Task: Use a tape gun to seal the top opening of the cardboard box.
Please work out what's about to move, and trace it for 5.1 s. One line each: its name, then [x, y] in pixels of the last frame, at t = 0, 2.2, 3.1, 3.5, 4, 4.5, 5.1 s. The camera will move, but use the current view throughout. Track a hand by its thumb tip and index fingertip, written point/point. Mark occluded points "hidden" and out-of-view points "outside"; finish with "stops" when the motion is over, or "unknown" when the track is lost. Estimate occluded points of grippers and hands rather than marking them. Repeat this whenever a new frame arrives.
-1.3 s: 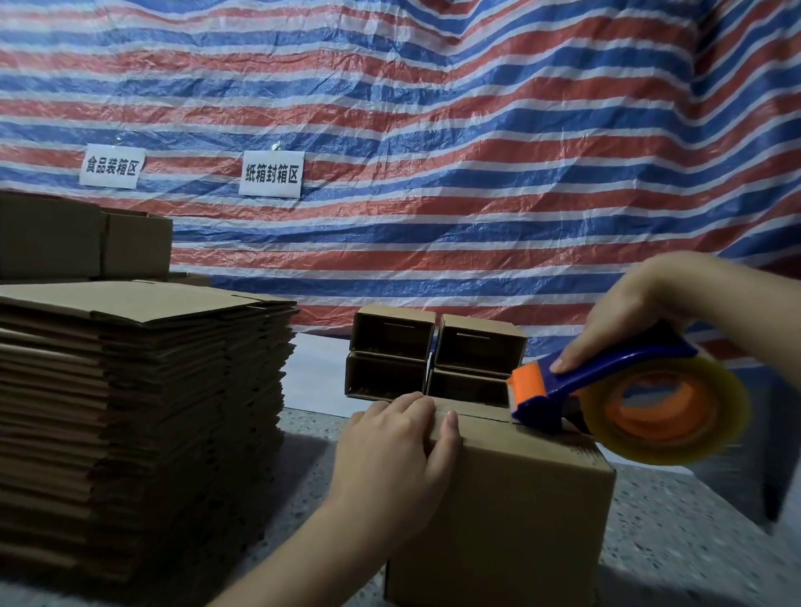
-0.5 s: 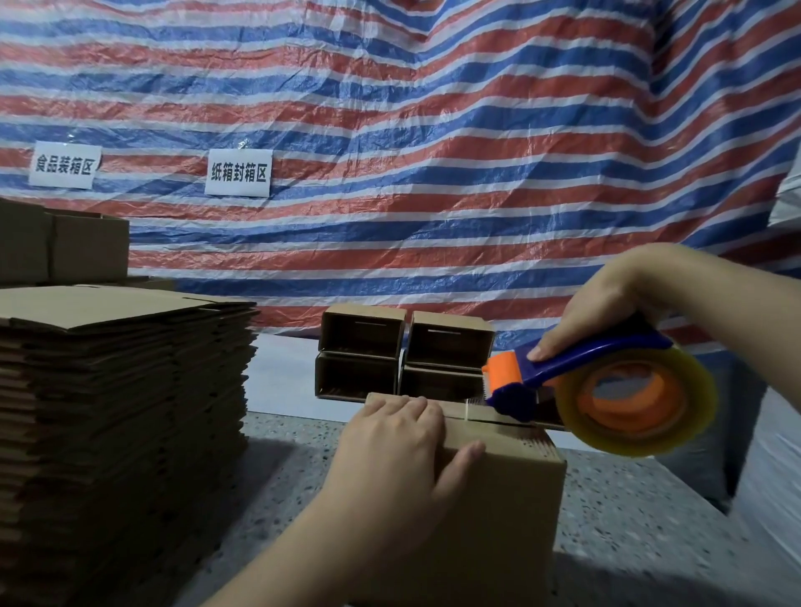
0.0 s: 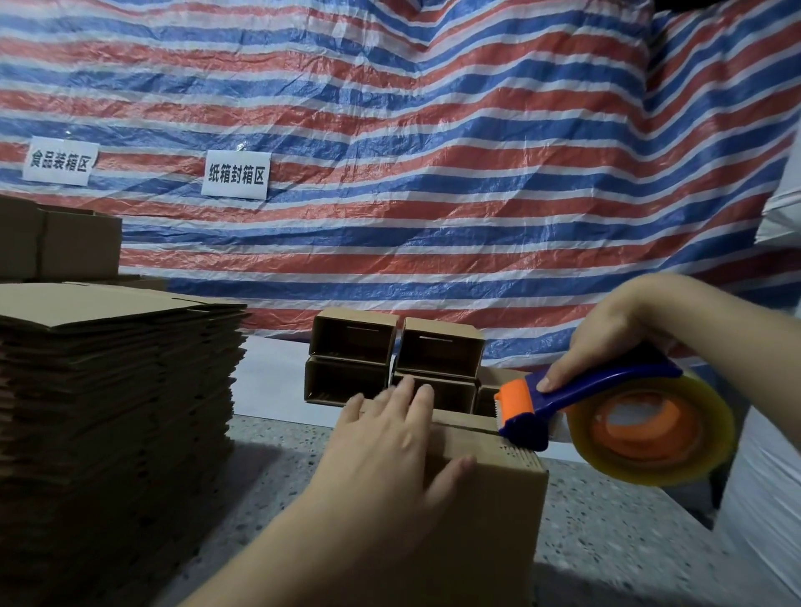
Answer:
blue and orange tape gun: [607, 408] [707, 594] stops
small brown cardboard box: [441, 513] [438, 514] [435, 515] [441, 517] [444, 514] [442, 510] [445, 435]
left hand: [481, 457]/[438, 373] [538, 487]/[508, 418] [394, 417]/[372, 388] [391, 417]/[354, 386] [388, 417]/[349, 394] [364, 450]/[369, 432] [347, 398]/[355, 406]
right hand: [545, 399]/[592, 406] [565, 416]/[549, 476] [523, 439]/[492, 456] [525, 442]/[500, 467] [526, 447]/[495, 477] [526, 427]/[494, 461] [512, 419]/[494, 423]

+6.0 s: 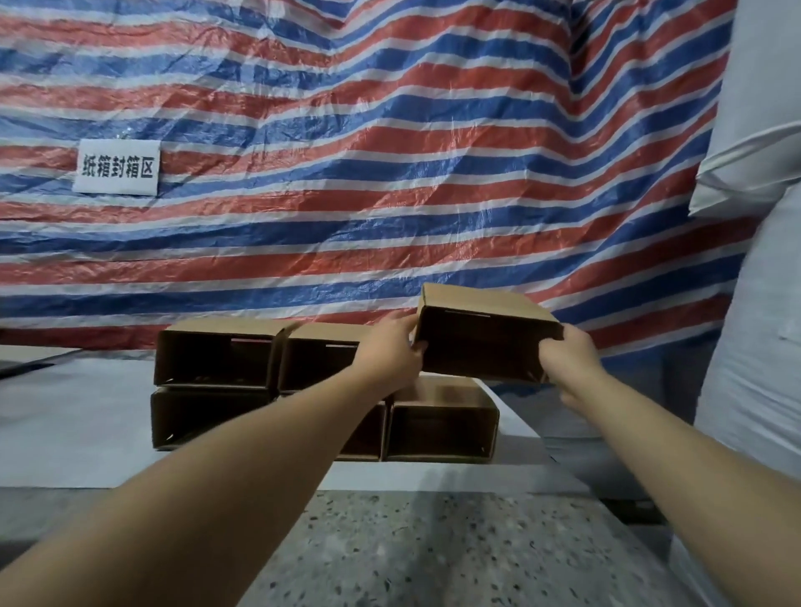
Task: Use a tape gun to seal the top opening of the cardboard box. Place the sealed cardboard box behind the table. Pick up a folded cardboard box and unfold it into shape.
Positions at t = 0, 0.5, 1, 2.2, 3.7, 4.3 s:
small brown cardboard box: [486, 333] [457, 355] [443, 365] stops
left hand: [424, 341]/[430, 314] [410, 365]/[393, 327] [392, 370]/[372, 346] outside outside outside/[27, 444]
right hand: [545, 341]/[539, 329] [500, 359]/[494, 350] [514, 377]/[525, 374] outside [389, 298]/[375, 366] [349, 410]/[341, 442]

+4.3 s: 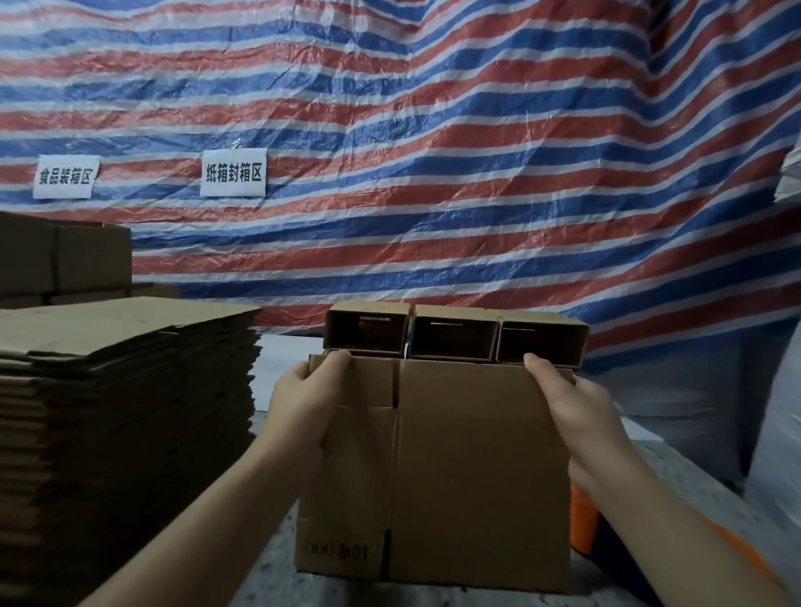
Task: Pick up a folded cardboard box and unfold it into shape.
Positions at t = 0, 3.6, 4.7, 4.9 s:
small brown cardboard box: [436, 473] [453, 481] [445, 486] [447, 496]
left hand: [345, 347]/[352, 363] [385, 406]/[399, 410] [390, 390]/[398, 404] [388, 406]/[374, 399]
right hand: [528, 350]/[518, 370] [534, 384]/[502, 411] [493, 409]/[482, 405] [513, 386]/[482, 396]

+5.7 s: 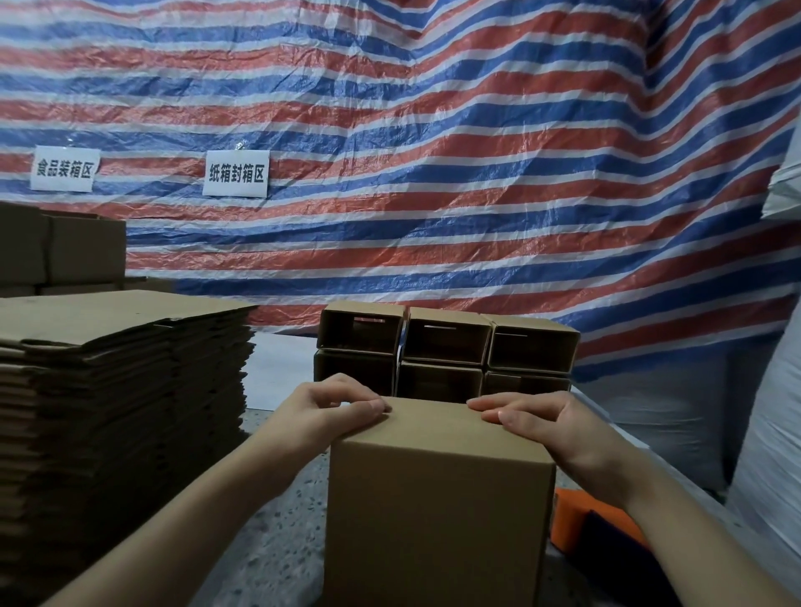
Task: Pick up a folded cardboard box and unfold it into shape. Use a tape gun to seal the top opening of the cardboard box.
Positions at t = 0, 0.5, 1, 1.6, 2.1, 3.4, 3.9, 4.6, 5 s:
blue and orange tape gun: [613, 544] [613, 544] [613, 544] [640, 572] [593, 361] [428, 339] [479, 351] [455, 358] [452, 362]
left hand: [385, 404]/[393, 413] [387, 402]/[394, 408] [499, 469]/[482, 406] [489, 465]/[476, 420] [488, 464]/[472, 421] [372, 357]/[384, 357] [342, 370]/[354, 374] [336, 382]/[325, 422] [338, 381]/[327, 428]
right hand: [492, 404]/[468, 407] [503, 411]/[472, 412] [498, 412]/[469, 413] [579, 520]/[637, 555] [558, 325]/[585, 364] [415, 304]/[443, 336] [450, 320]/[484, 341] [410, 347]/[456, 363] [410, 351]/[454, 362]

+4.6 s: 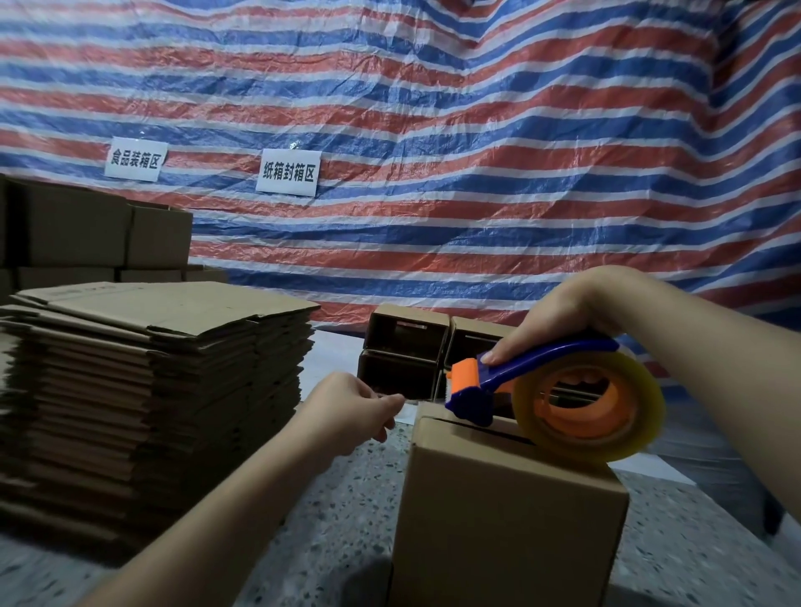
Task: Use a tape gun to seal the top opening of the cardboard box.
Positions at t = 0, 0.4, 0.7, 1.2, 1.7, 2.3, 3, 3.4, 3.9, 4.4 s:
blue and orange tape gun: [557, 388] [555, 389] [552, 390] [549, 392] [549, 391] [551, 392] [552, 392] [615, 394] [660, 433] [709, 431]
left hand: [403, 389]/[392, 426] [407, 389]/[393, 431] [415, 409]/[401, 451] [421, 424]/[389, 478] [389, 362]/[415, 384] [448, 408]/[444, 435] [462, 412]/[457, 400] [462, 419]/[454, 409] [496, 424]/[482, 368] [592, 495]/[529, 430]
right hand: [483, 365]/[519, 382] [483, 369]/[518, 382] [479, 367]/[517, 380] [481, 371]/[515, 385] [481, 372]/[517, 385] [479, 368]/[515, 384] [480, 370]/[520, 381] [544, 378]/[581, 386] [579, 409]/[624, 424] [634, 405]/[657, 417]

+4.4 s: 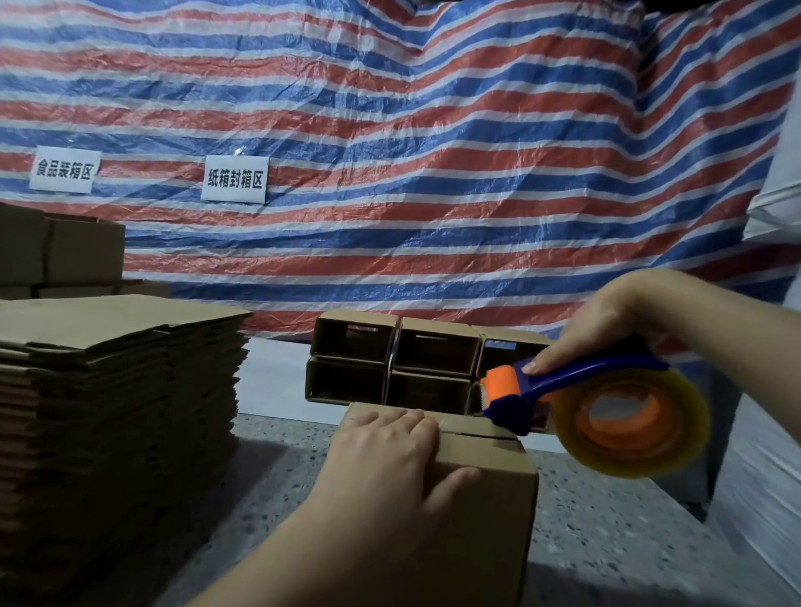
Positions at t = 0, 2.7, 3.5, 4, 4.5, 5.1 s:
blue and orange tape gun: [597, 403] [669, 576] [669, 576] [669, 576] hidden hidden
small brown cardboard box: [432, 511] [425, 513] [426, 518] [378, 395] [336, 410] [332, 405]
left hand: [488, 475]/[448, 418] [506, 514]/[510, 397] [316, 472]/[338, 470] [302, 377]/[319, 391] [281, 381]/[290, 398] [278, 378]/[283, 392]

